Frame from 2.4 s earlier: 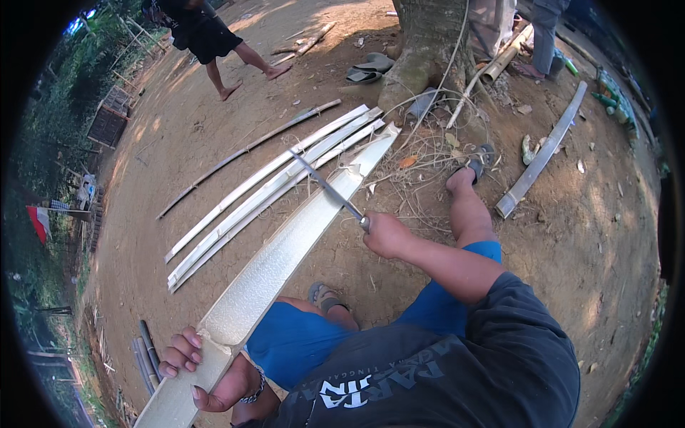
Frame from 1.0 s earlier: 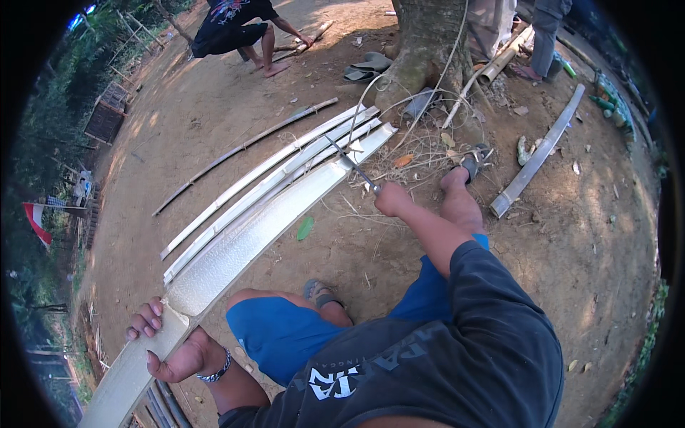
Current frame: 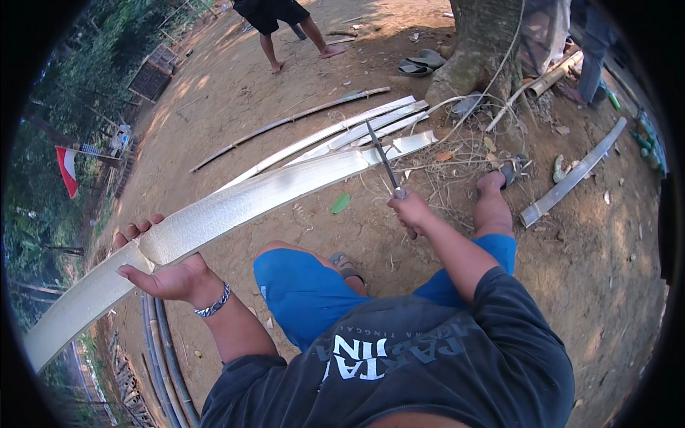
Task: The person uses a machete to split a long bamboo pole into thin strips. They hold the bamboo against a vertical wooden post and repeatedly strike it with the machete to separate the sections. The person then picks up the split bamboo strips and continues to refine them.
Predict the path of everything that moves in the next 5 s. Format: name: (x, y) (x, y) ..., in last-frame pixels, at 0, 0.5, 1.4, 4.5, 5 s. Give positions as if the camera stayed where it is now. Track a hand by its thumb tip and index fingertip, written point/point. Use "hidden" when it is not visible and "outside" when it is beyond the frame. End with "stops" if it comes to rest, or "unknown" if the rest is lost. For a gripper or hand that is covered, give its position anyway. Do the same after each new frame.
wide split bamboo slat: (219, 212) (256, 223) (264, 185) (264, 190) (266, 177)
steel machete: (390, 171) (354, 179) (384, 153) (425, 143) (431, 177)
left hand: (119, 272)/(123, 234) (133, 302)/(130, 276) (92, 242)/(98, 224) (100, 188)/(108, 172) (99, 199)/(112, 188)
right hand: (389, 204)/(392, 204) (376, 222)/(378, 215) (409, 181)/(408, 178) (436, 163)/(439, 166) (419, 191)/(418, 192)

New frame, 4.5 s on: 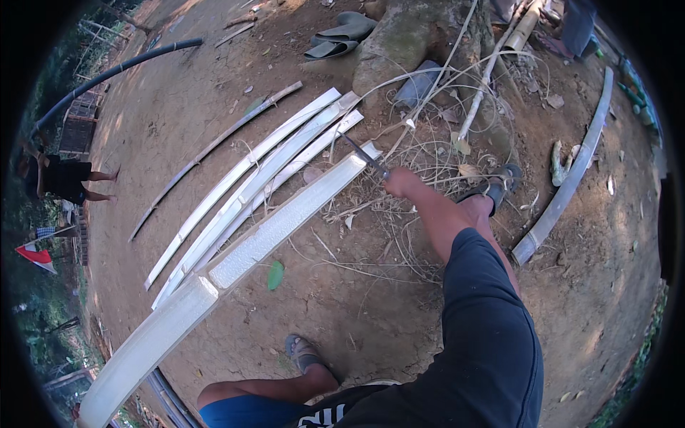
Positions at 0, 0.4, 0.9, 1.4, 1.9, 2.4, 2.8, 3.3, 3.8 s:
wide split bamboo slat: (182, 310) (171, 317) (179, 390) outside outside outside outside outside (194, 416)
steel machete: (369, 160) (385, 220) (388, 289) (355, 347) (253, 389) (243, 380) (222, 393) (290, 313) (234, 339)
right hand: (391, 189)/(396, 189) (371, 243)/(371, 244) (376, 317)/(379, 320) (365, 385)/(370, 365) (306, 420)/(305, 405) (298, 409)/(300, 399) (287, 415)/(283, 406) (330, 357)/(328, 344) (312, 355)/(309, 344)

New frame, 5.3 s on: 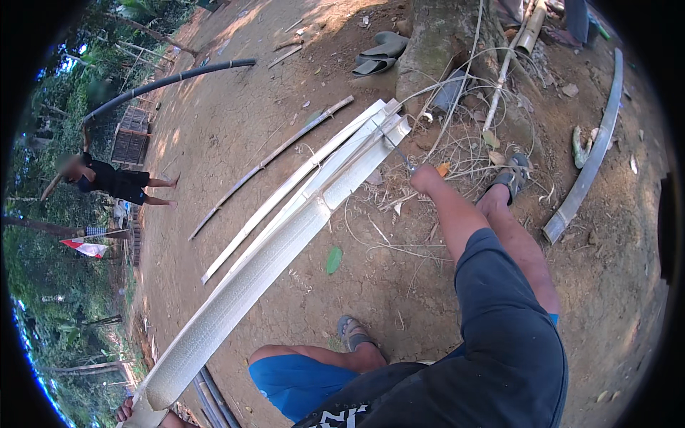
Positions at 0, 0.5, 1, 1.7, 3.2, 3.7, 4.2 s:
wide split bamboo slat: (249, 274) (211, 354) (234, 425) (238, 423) (237, 401) (240, 399) (242, 388)
steel machete: (401, 155) (377, 209) (273, 332) (271, 341) (285, 320) (292, 315) (291, 314)
left hand: (124, 420)/(122, 413) outside outside outside outside outside outside
right hand: (416, 182)/(418, 182) (379, 259)/(382, 254) (341, 378)/(336, 366) (343, 379)/(339, 368) (345, 367)/(341, 355) (345, 371)/(341, 359) (358, 345)/(356, 333)

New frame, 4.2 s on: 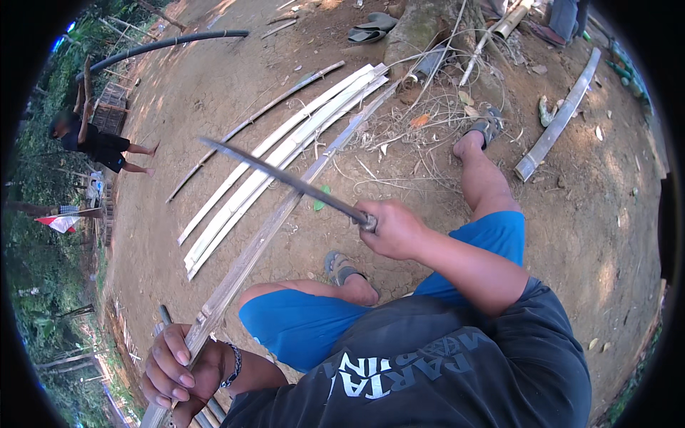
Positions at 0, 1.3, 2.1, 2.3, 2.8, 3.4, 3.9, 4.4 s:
wide split bamboo slat: (255, 248) (227, 203) (104, 150) (144, 215) (175, 285) (178, 260) (179, 261) (198, 257)
steel machete: (305, 188) (389, 114) (360, 142) (358, 159) (206, 245) (278, 178) (251, 202) (272, 190)
left hand: (184, 421)/(164, 397) (110, 363)/(103, 328) (32, 270)/(33, 215) (106, 240)/(101, 237) (127, 317)/(110, 326) (136, 291)/(117, 303) (135, 293)/(118, 303) (139, 304)/(122, 311)
right hand: (372, 219)/(369, 209) (394, 146)/(394, 145) (372, 197)/(375, 166) (374, 217)/(376, 182) (293, 278)/(273, 244) (337, 222)/(325, 200) (325, 232)/(312, 215) (350, 215)/(341, 200)

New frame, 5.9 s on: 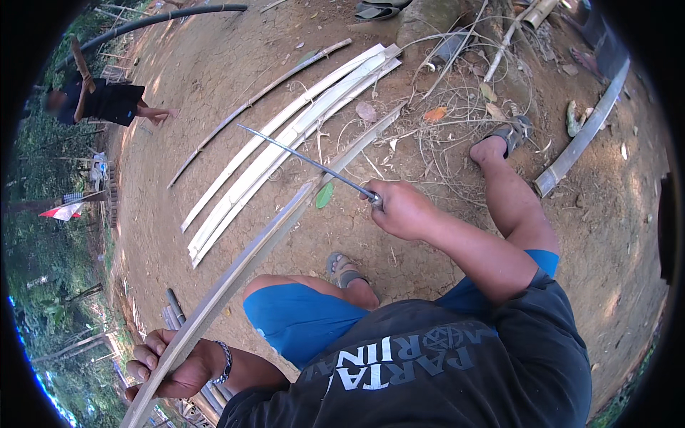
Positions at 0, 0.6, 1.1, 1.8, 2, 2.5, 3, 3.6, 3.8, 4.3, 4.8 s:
wide split bamboo slat: (244, 263) (244, 283) (243, 279) (240, 252) (235, 244) (233, 234) (212, 221) (212, 206) (205, 207) (189, 226) (204, 236)
steel machete: (324, 170) (310, 202) (332, 183) (292, 193) (389, 129) (371, 129) (357, 129) (357, 124) (422, 115) (396, 112) (336, 141)
left hand: (145, 398)/(134, 397) (159, 403)/(142, 406) (151, 403)/(139, 405) (130, 384)/(116, 382) (120, 377)/(111, 375) (93, 358)/(95, 346) (65, 318)/(68, 306) (65, 279)/(69, 267) (65, 280)/(68, 268) (76, 303)/(77, 285) (103, 323)/(100, 320)
right hand: (372, 215)/(366, 200) (377, 239)/(370, 224) (382, 220)/(373, 205) (363, 202)/(360, 192) (405, 164)/(405, 160) (403, 160)/(400, 156) (403, 145)/(402, 141) (399, 142)/(397, 139) (432, 134)/(433, 133) (413, 137)/(412, 135) (370, 171)/(366, 168)

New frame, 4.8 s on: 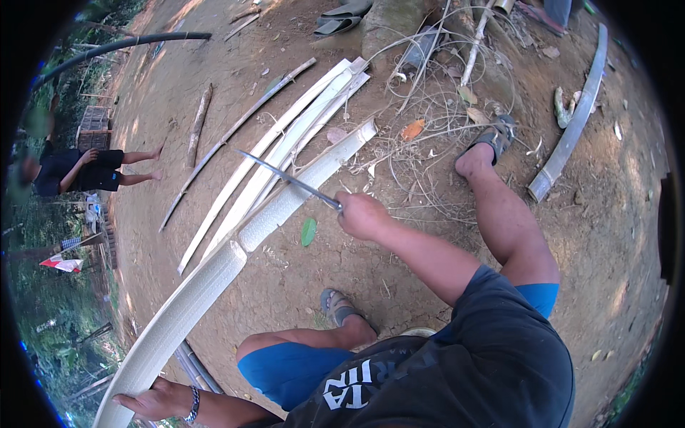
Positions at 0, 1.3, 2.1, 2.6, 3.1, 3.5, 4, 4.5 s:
wide split bamboo slat: (190, 300) (197, 297) (199, 288) (199, 292) (203, 300) (203, 300) (196, 293) (201, 294)
steel machete: (305, 187) (362, 141) (339, 155) (384, 130) (353, 148) (378, 136) (354, 143) (393, 140)
left hand: (114, 392)/(111, 387) (114, 391)/(112, 382) (104, 364)/(98, 351) (111, 370)/(104, 366) (120, 379)/(114, 371) (115, 381)/(110, 369) (119, 372)/(122, 368) (121, 375)/(127, 370)
right hand: (346, 215)/(342, 211) (384, 169)/(381, 164) (388, 163)/(384, 159) (406, 152)/(405, 148) (392, 163)/(393, 160) (407, 153)/(409, 152) (381, 171)/(381, 165) (402, 165)/(407, 162)

